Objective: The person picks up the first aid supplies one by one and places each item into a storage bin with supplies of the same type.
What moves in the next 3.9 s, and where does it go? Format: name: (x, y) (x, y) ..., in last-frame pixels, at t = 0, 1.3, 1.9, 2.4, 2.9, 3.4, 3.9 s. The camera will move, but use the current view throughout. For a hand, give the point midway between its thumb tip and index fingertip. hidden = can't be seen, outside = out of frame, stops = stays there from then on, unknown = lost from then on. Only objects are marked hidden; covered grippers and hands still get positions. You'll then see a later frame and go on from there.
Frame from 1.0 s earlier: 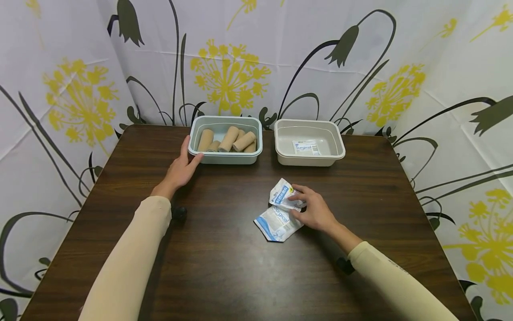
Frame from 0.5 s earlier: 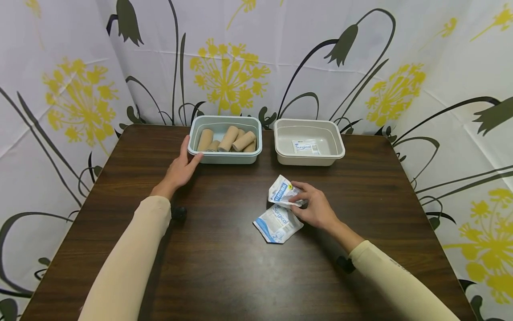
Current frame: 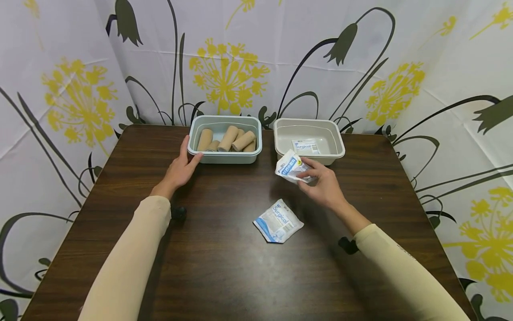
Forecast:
small white and blue gauze packet with yellow dot: (293, 168) (310, 145) stops
right hand: (288, 179) (304, 148) (307, 148) (299, 151) (275, 194) (263, 224) (265, 225)

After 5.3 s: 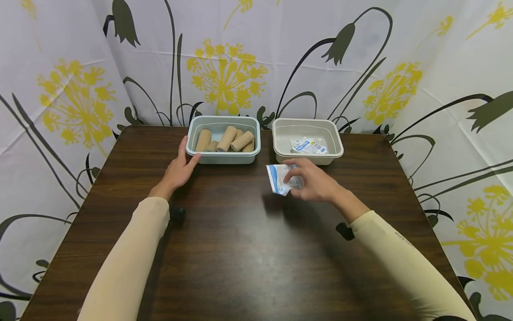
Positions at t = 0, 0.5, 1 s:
white and blue surgical dressing packet: (285, 178) (301, 140) hidden
right hand: (279, 187) (290, 149) unknown

